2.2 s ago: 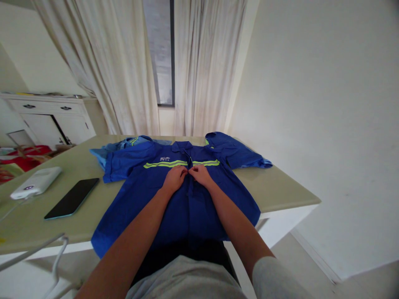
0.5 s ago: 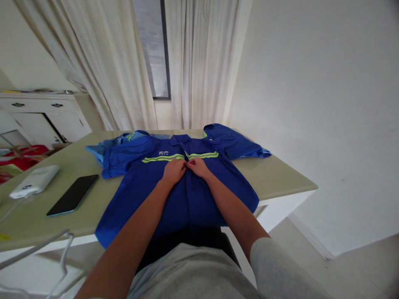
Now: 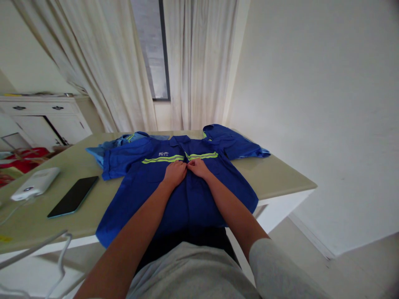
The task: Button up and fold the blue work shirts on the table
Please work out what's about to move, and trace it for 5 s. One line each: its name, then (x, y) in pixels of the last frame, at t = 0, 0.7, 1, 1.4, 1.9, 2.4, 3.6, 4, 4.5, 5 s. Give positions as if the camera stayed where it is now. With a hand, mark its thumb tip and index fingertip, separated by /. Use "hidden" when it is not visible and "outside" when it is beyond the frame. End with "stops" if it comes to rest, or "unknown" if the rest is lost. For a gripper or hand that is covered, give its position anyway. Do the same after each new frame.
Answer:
left hand: (186, 168)/(185, 169) (186, 173)/(185, 167) (184, 167)/(186, 160) (179, 165)/(183, 163) (185, 170)/(187, 172) (186, 168)/(189, 168) (187, 174)/(188, 174) (186, 174)/(187, 174) (185, 176)/(185, 177) (184, 176)/(186, 177)
right hand: (188, 166)/(187, 168) (187, 166)/(186, 167) (184, 173)/(182, 168) (191, 171)/(189, 167) (187, 173)/(193, 173) (189, 170)/(191, 172) (190, 170)/(190, 173) (190, 169)/(189, 173) (189, 174)/(188, 175) (190, 174)/(189, 175)

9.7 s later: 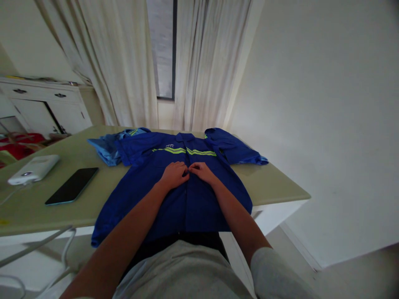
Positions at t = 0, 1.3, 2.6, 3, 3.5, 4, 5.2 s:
left hand: (187, 175)/(186, 175) (186, 173)/(187, 175) (194, 198)/(191, 197) (190, 196)/(189, 199) (188, 195)/(187, 197) (186, 200)/(189, 199) (190, 199)/(194, 196)
right hand: (188, 170)/(188, 171) (188, 192)/(190, 195) (195, 189)/(191, 186) (194, 191)/(193, 188) (201, 189)/(197, 191) (193, 200)/(193, 199) (196, 196)/(193, 201)

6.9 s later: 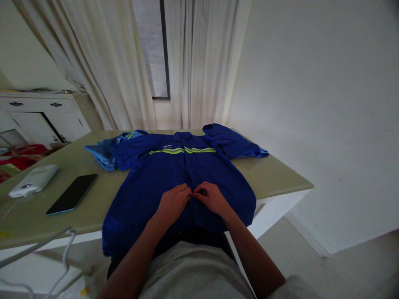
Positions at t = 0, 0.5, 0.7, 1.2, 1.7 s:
left hand: (187, 195)/(190, 197) (191, 196)/(192, 198) (192, 196)/(192, 197) stops

